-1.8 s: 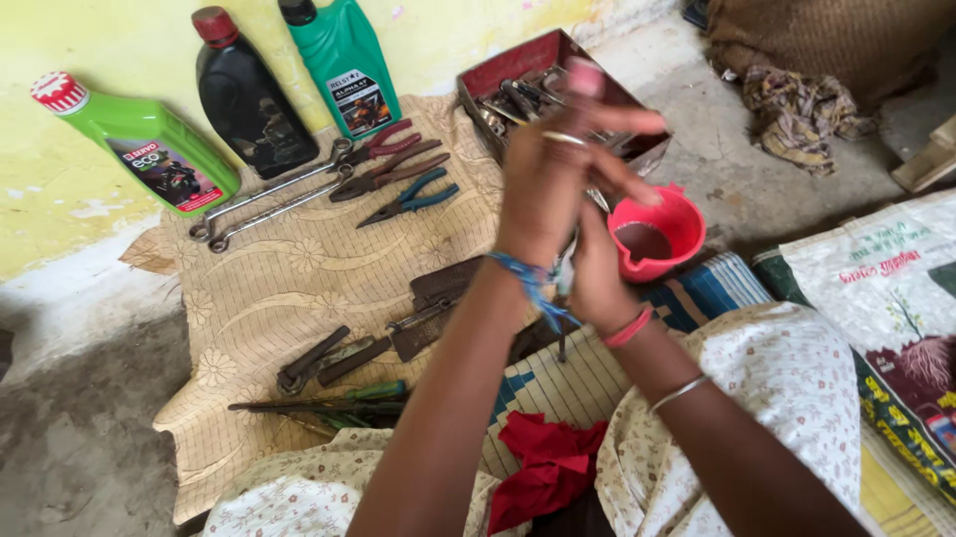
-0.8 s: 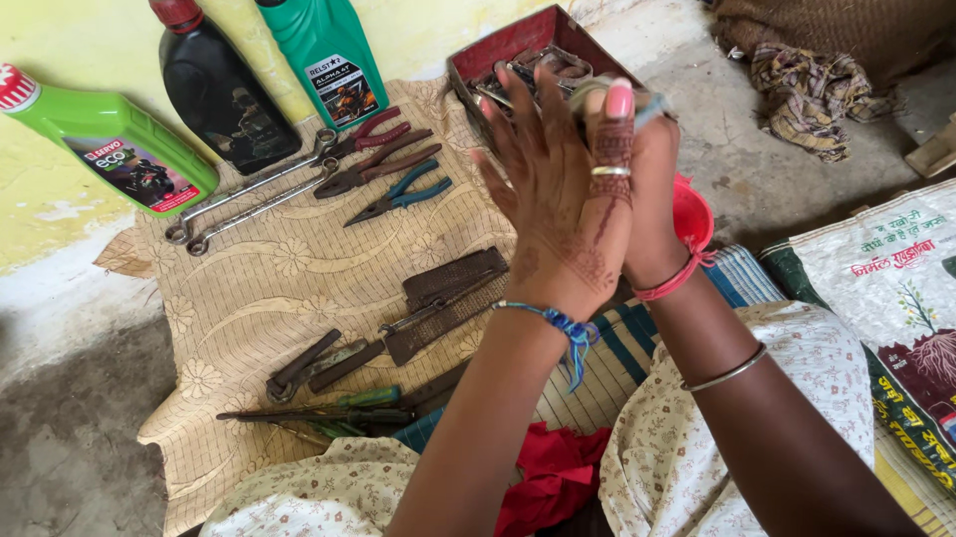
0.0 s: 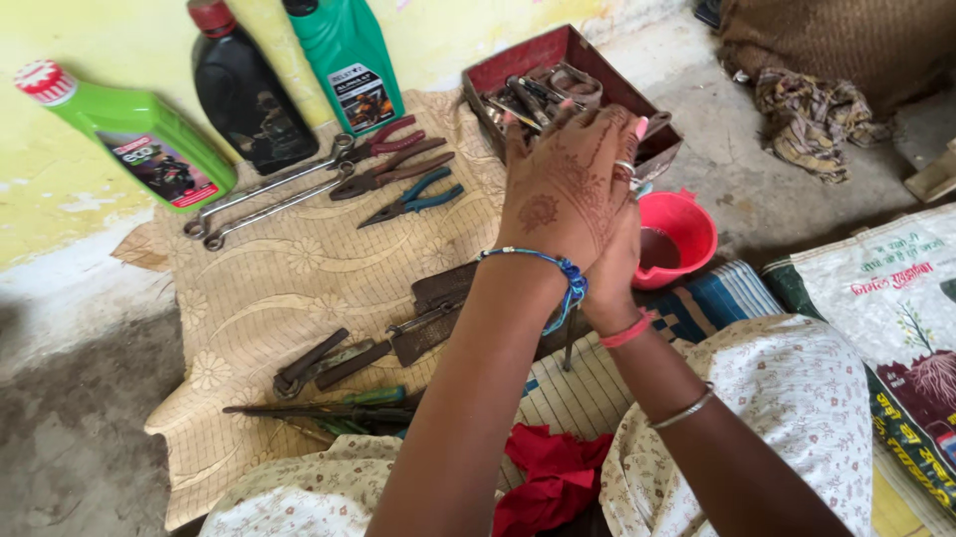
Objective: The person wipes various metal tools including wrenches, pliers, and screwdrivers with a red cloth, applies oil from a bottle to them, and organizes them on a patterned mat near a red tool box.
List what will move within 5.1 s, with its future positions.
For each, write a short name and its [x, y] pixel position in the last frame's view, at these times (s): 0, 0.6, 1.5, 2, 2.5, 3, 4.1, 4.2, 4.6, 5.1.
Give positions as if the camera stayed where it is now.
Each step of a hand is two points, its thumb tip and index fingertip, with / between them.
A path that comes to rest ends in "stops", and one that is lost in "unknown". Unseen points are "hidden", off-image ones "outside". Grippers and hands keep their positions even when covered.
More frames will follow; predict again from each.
long screwdriver with dark green handle: [571, 331] [606, 262] [592, 317] [616, 261] [622, 240] [635, 236] hidden hidden [487, 313] [442, 375]
small pale patterned rag: [635, 129] [620, 142] [644, 165] [638, 143] [640, 119] [664, 124] [590, 215] [589, 216] [503, 333] [425, 364]
left hand: [619, 171]/[630, 114] [614, 145]/[563, 68] [612, 129]/[568, 64] [573, 141]/[568, 108] [594, 123]/[582, 80] [609, 116]/[591, 83] [589, 160]/[563, 168] [593, 159]/[558, 168] [446, 224]/[415, 241] [381, 321]/[363, 332]
right hand: [625, 195]/[594, 166] [593, 122]/[636, 165] [606, 81]/[586, 106] [647, 120]/[630, 143] [624, 81]/[617, 127] [723, 46]/[694, 99] [554, 236]/[539, 224] [559, 234]/[548, 231] [507, 305]/[500, 336] [418, 350]/[440, 377]

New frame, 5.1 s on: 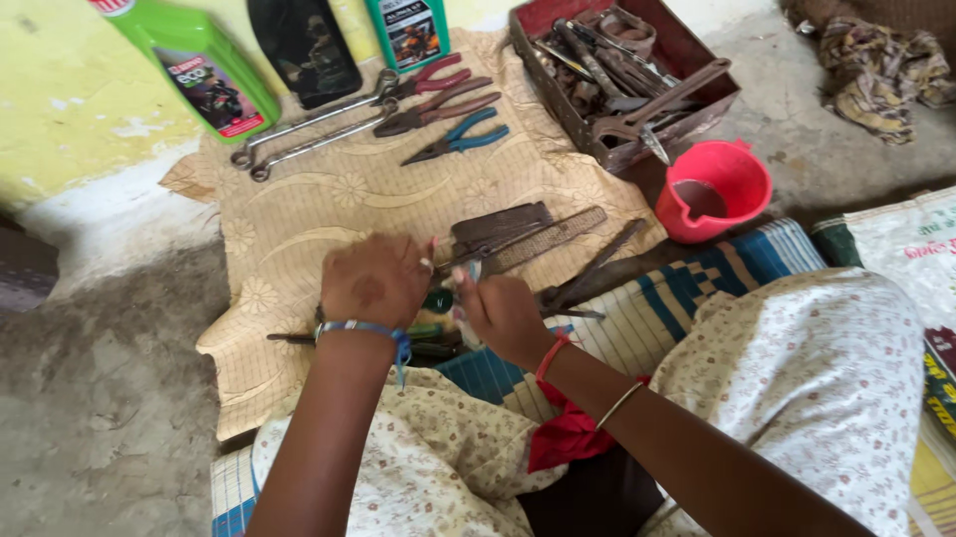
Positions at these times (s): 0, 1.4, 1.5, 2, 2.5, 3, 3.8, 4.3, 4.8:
long screwdriver with dark green handle: [485, 304] [502, 318] [505, 323] [510, 338] [527, 333] [511, 340] [502, 341] [505, 338] [497, 335]
small pale patterned rag: [468, 295] [660, 208] [671, 202] [599, 285] [472, 344] [596, 294] [517, 320] [591, 294] [476, 324]
left hand: [431, 244]/[410, 258] [395, 336]/[406, 361] [395, 335]/[408, 359] [417, 341]/[410, 352] [414, 337]/[413, 368] [415, 337]/[410, 368] [420, 338]/[412, 364] [419, 335]/[409, 355] [415, 324]/[426, 352]
right hand: [462, 279]/[480, 310] [660, 184]/[650, 217] [673, 180]/[663, 196] [599, 298]/[595, 284] [481, 358]/[459, 352] [598, 301]/[598, 289] [526, 328]/[518, 315] [606, 306]/[597, 284] [482, 347]/[473, 321]

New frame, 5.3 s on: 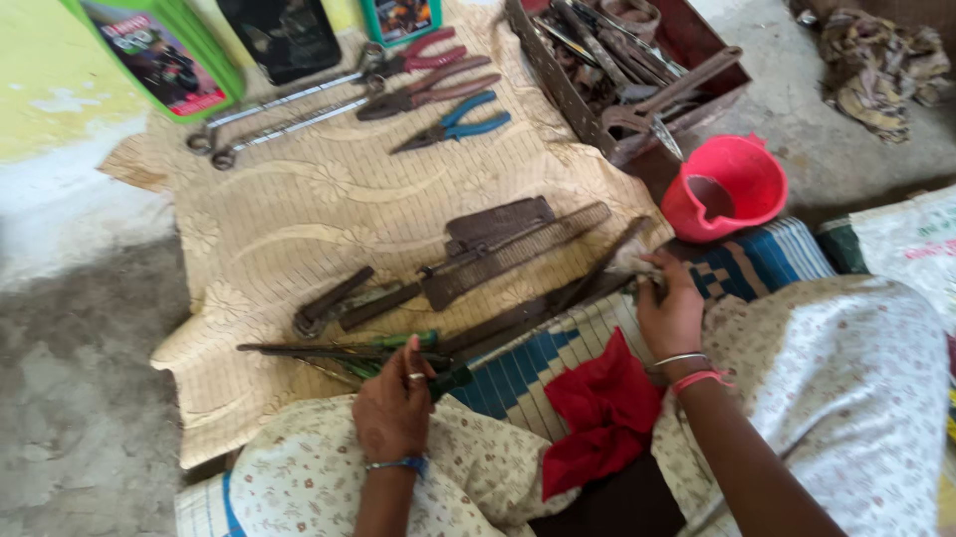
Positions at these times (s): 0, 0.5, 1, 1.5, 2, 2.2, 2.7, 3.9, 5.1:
long screwdriver with dark green handle: [515, 343] [525, 340] [526, 340] [531, 348] [524, 336] [524, 335] [498, 362] [530, 340] [533, 348]
small pale patterned rag: [645, 277] [669, 257] [663, 245] [687, 252] [700, 256] [636, 261] [496, 339] [500, 342] [700, 240]
right hand: [644, 279]/[641, 254] [680, 239]/[683, 240] [678, 242]/[670, 236] [709, 256]/[686, 248] [717, 261]/[726, 252] [620, 277]/[625, 250] [507, 354]/[487, 339] [516, 368]/[486, 340] [705, 227]/[699, 229]

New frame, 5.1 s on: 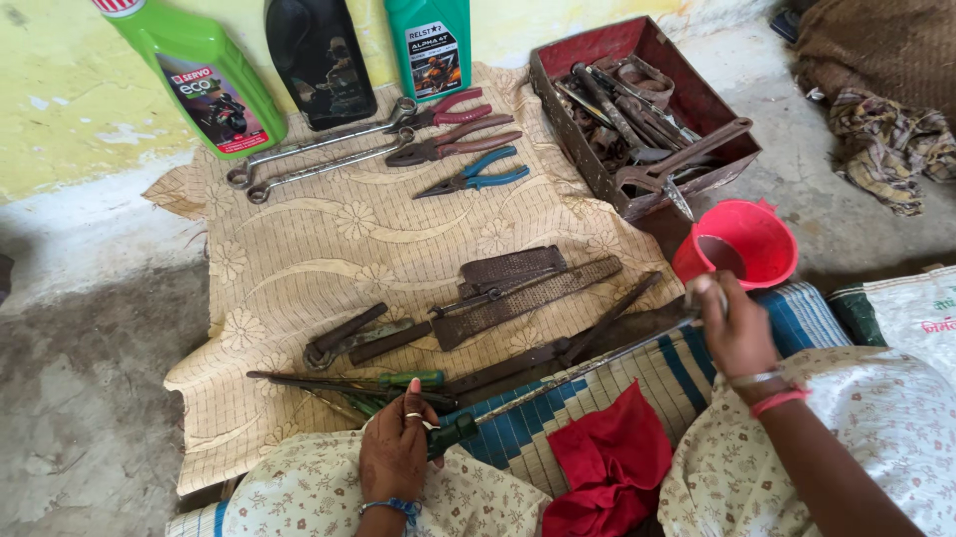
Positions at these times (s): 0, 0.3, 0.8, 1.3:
long screwdriver with dark green handle: [535, 394] [545, 395] [557, 398] [537, 394]
small pale patterned rag: [705, 298] [707, 303] [722, 311] [645, 345]
left hand: [414, 385]/[434, 426] [422, 391]/[435, 427] [492, 439]/[460, 420] [471, 426]/[466, 410]
right hand: [709, 286]/[705, 287] [714, 290]/[709, 299] [730, 289]/[720, 315] [633, 356]/[638, 325]

